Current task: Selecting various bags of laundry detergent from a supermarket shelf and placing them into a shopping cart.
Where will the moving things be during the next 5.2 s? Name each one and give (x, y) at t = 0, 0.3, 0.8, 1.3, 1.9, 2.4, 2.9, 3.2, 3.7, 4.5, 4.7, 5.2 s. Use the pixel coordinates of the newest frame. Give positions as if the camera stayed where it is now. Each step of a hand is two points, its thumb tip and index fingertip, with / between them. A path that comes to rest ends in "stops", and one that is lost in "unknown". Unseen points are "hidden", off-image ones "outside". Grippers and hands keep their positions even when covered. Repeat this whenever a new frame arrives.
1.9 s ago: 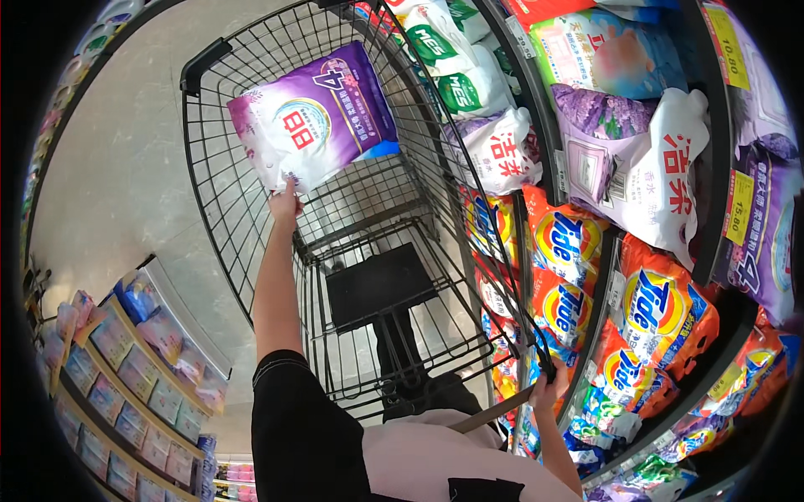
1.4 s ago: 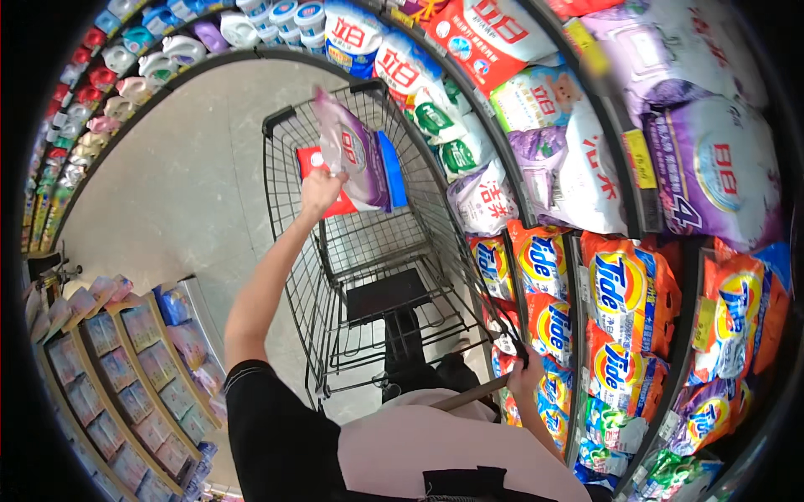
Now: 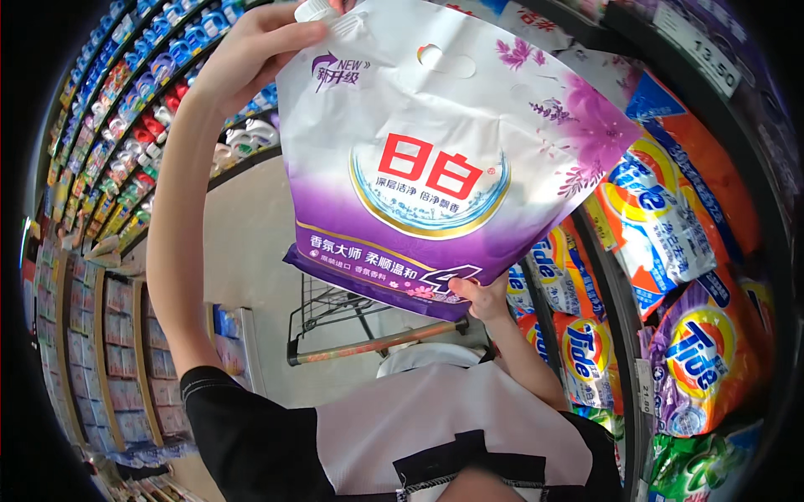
purple and white detergent pouch: (433, 163) (516, 154) (514, 127) (534, 52) (508, 45) (535, 65) (541, 81) (563, 86) (580, 94) (559, 88) stops
black wire shopping cart: (358, 307) (358, 307) (358, 307) (358, 307) (358, 307) (358, 307) (358, 307) (358, 307) (358, 307) (372, 237) (378, 237) (366, 239)
left hand: (316, 34)/(322, 31) (290, 154)/(304, 162) (418, 295)/(421, 295) (417, 293)/(420, 293) (390, 312)/(393, 311) (375, 324)/(378, 323) (369, 320)/(371, 320) (369, 319)/(370, 319) (375, 320)/(376, 319) (380, 330)/(379, 329) (375, 323)/(372, 322) (380, 309)/(375, 316)
right hand: (449, 281)/(461, 242) (501, 269)/(528, 231) (516, 217)/(543, 202) (526, 140)/(550, 130) (536, 98)/(558, 92) (552, 123)/(586, 120) (490, 164)/(512, 140) (483, 105)/(490, 89) (513, 119)/(518, 98) (457, 307)/(460, 308) (456, 301)/(456, 301) (460, 276)/(465, 269)

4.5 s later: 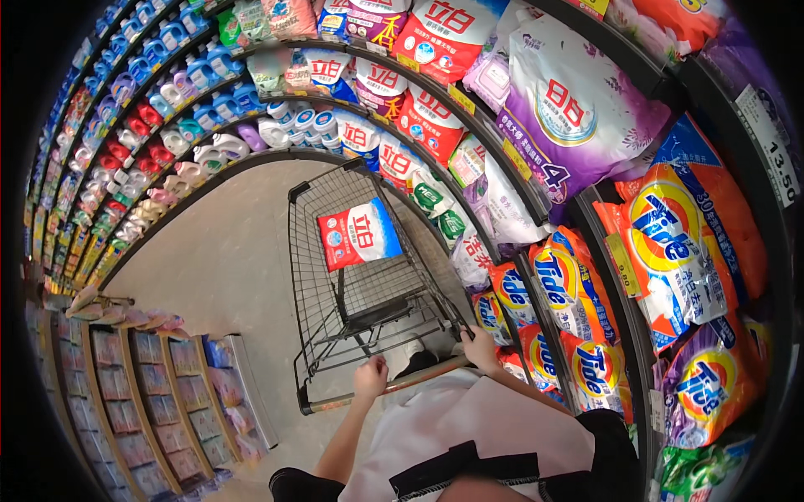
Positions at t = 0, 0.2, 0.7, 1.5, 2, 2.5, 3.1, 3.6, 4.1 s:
black wire shopping cart: (368, 282) (367, 278) (362, 273) (368, 302) (368, 308) (361, 301) (357, 300) (360, 303) (365, 310)
left hand: (385, 366)/(383, 364) (378, 359)/(375, 358) (382, 345)/(377, 351) (348, 397)/(337, 403) (348, 411)/(346, 413) (335, 405)/(336, 408) (300, 329)/(282, 322) (311, 305)/(313, 306) (302, 309)/(303, 310)
right hand: (461, 332)/(463, 331) (459, 326)/(458, 326) (460, 301)/(464, 292) (479, 342)/(487, 335) (478, 361)/(482, 352) (476, 353)/(481, 340) (480, 348)/(484, 344) (494, 346)/(501, 333) (375, 293)/(378, 296)

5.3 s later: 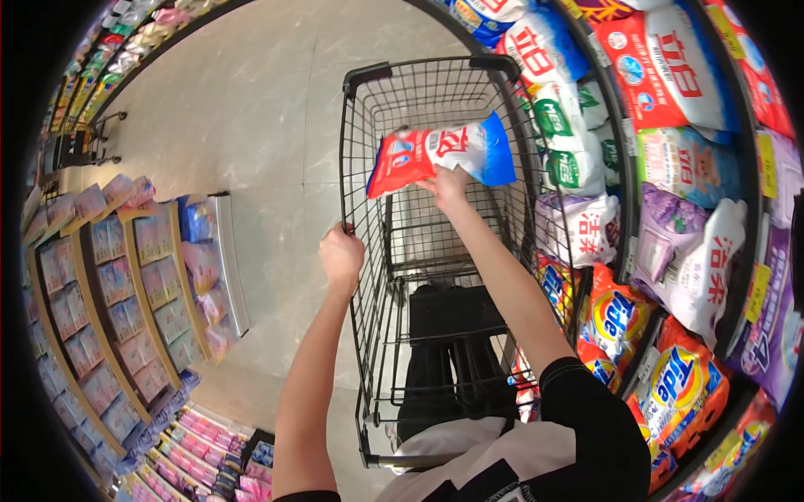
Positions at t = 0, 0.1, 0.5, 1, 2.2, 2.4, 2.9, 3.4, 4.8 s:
red, white and blue detergent bag: (442, 154) (445, 162) (550, 254) (570, 366) (469, 410) (518, 362) (727, 256) hidden hidden
black wire shopping cart: (442, 245) (447, 250) (434, 223) (444, 202) stops
left hand: (348, 235)/(349, 229) (348, 230)/(350, 226) (362, 206)/(359, 194) (434, 388)/(470, 348) outside/(469, 482) outside/(508, 487) (430, 353)/(448, 309) (409, 321)/(407, 319) (381, 239)/(380, 242)
right hand: (433, 166)/(441, 154) (436, 173)/(444, 156) (558, 312)/(553, 274) (646, 408)/(651, 363) (527, 411)/(479, 389) (547, 356)/(524, 319) (707, 375)/(738, 321) unknown

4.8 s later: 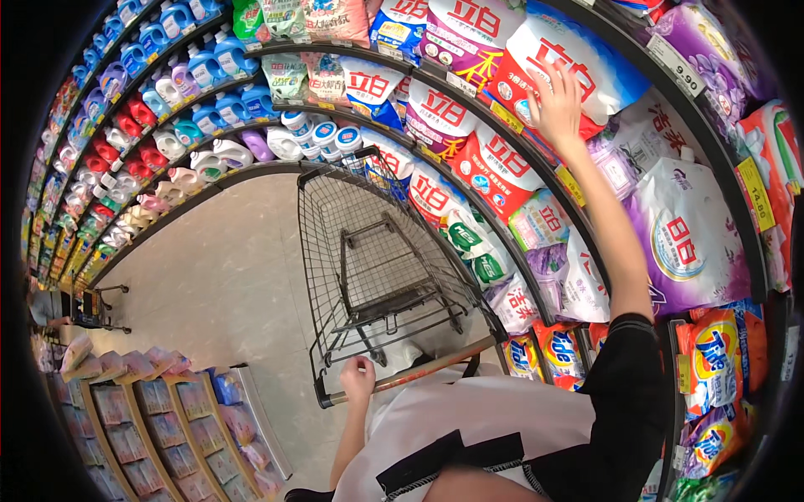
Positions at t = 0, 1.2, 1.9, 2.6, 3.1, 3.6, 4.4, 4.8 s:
black wire shopping cart: (387, 270) (393, 271) (399, 309) (418, 359) (430, 385) (449, 422) (459, 463) (463, 482)
left hand: (365, 360)/(365, 362) (380, 362)/(377, 364) (388, 388)/(384, 389) (361, 434)/(345, 428) (364, 455)/(360, 460) (393, 490)/(391, 497) outside outside
right hand: (538, 91)/(539, 69) (482, 303)/(484, 301) (498, 328)/(500, 317) (520, 383)/(527, 379) (525, 416)/(530, 411) (537, 445)/(542, 440) (544, 477)/(549, 472) (545, 491)/(549, 485)

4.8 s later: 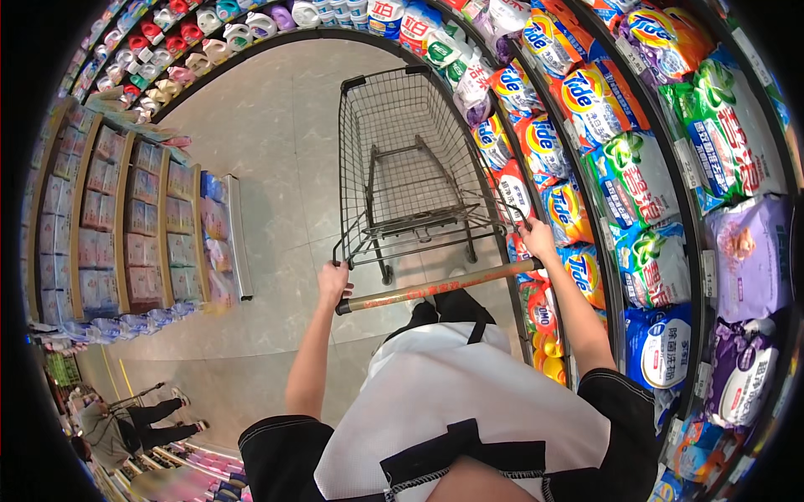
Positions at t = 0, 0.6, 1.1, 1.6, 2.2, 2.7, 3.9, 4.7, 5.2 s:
black wire shopping cart: (412, 182) (426, 219) (443, 254) (457, 285) (449, 332) (448, 353) (465, 342) (452, 291) (431, 243)
left hand: (343, 264)/(344, 269) (349, 305)/(348, 309) (371, 352)/(364, 349) (385, 382)/(381, 379) (374, 409)/(372, 404) (378, 417)/(378, 412) (395, 422)/(396, 421) (379, 386)/(378, 384) (374, 343)/(372, 346)
right hand: (520, 228)/(525, 225) (524, 264)/(529, 260) (538, 292)/(540, 290) (547, 324)/(550, 316) (539, 374)/(544, 369) (545, 379)/(550, 370) (558, 369)/(559, 367) (548, 330)/(549, 329) (543, 288)/(547, 278)

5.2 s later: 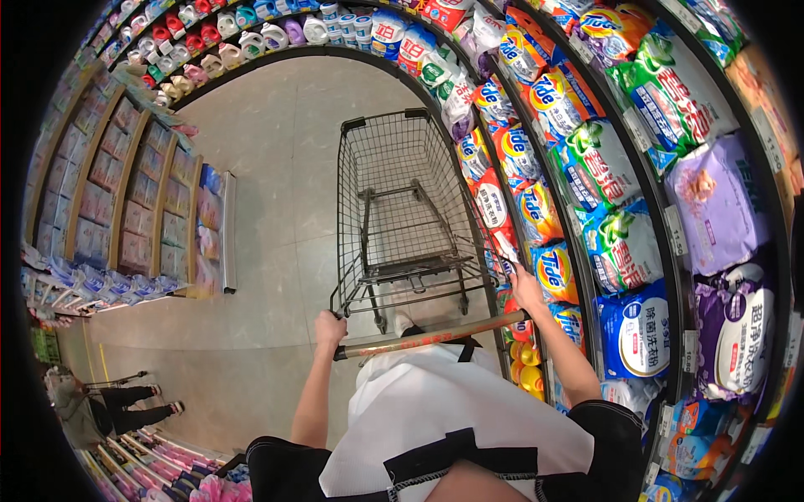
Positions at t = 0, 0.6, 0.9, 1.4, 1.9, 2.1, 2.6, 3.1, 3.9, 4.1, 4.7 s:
black wire shopping cart: (402, 223) (393, 175) (391, 151) (381, 127) (373, 100) (369, 92) (366, 78) (368, 64) (368, 56) (368, 56) (366, 72)
left hand: (341, 320)/(339, 324) (328, 270)/(328, 271) (321, 244)/(318, 246) (319, 212)/(311, 213) (315, 174)/(308, 174) (315, 160)/(307, 160) (309, 138)/(301, 138) (307, 117)/(301, 119) (317, 106)/(311, 107) (316, 108)/(310, 108) (306, 104)/(303, 107)
right hand: (512, 273)/(517, 265) (497, 221)/(505, 224) (485, 193)/(492, 199) (470, 161)/(479, 164) (458, 130)/(467, 133) (455, 121)/(463, 123) (442, 102)/(447, 105) (432, 86)/(439, 89) (434, 74)/(441, 78) (432, 71)/(440, 75) (467, 32)/(474, 35)

